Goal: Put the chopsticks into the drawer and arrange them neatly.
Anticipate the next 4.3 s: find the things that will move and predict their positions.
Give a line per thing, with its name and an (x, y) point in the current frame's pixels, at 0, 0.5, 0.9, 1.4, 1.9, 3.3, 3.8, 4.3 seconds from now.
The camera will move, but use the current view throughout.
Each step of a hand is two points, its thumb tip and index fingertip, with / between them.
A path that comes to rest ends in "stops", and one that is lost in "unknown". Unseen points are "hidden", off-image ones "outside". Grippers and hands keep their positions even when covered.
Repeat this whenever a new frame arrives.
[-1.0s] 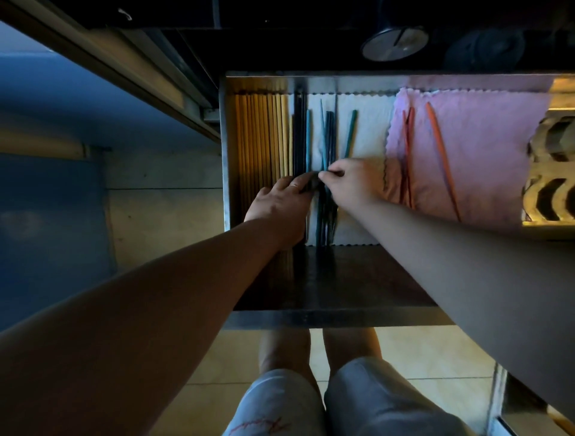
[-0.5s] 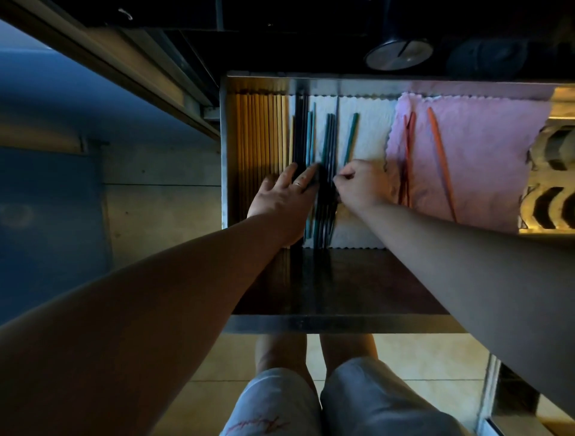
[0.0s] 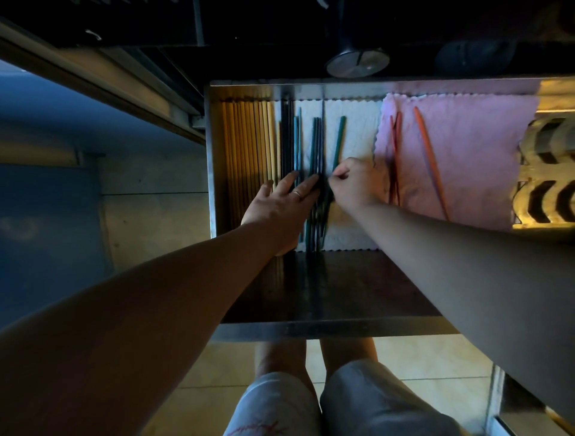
dark green chopstick: (334, 175) (333, 178) (331, 178) (313, 176) stops
left hand: (295, 220)/(319, 179) (288, 224)/(314, 185) (284, 224)/(315, 186) (287, 222)/(309, 182) (287, 215)/(314, 171) (348, 211)/(357, 179) (407, 194)/(385, 186) (390, 197)/(384, 196)
right hand: (334, 176)/(332, 173) (329, 174)/(337, 178) (329, 183)/(334, 179) (314, 179)/(315, 177) (329, 168)/(324, 163) (398, 181)/(388, 176) (434, 190)/(432, 181) (442, 188)/(439, 188)

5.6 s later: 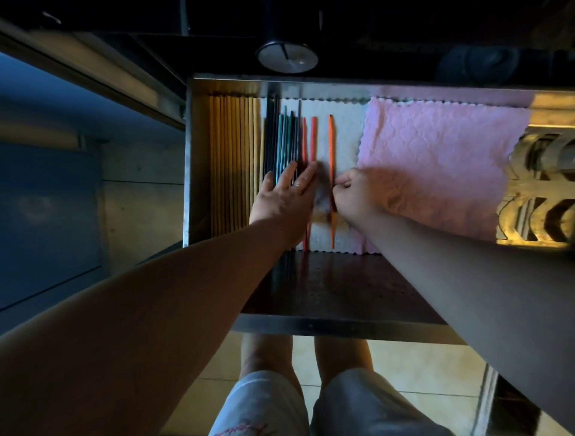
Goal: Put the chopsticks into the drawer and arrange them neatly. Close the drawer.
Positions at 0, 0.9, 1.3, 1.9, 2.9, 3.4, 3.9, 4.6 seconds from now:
stainless steel drawer: (409, 196) (409, 196) (409, 196) (409, 196) (446, 194) (453, 142) (451, 111) (432, 99)
orange chopstick: (332, 182) (308, 185) (321, 178) (321, 178) (321, 178) (321, 178) (321, 178) hidden
left hand: (300, 211)/(322, 166) (289, 212)/(301, 164) (289, 211)/(301, 164) (327, 250)/(320, 222) (390, 351)/(409, 368) (414, 273)/(434, 280) (432, 131)/(446, 113) (404, 83)/(371, 60)
right hand: (338, 189)/(330, 182) (316, 190)/(309, 192) (319, 192)/(309, 193) (381, 238)/(371, 232) (548, 354)/(532, 361) (572, 279)/(530, 253) outside outside

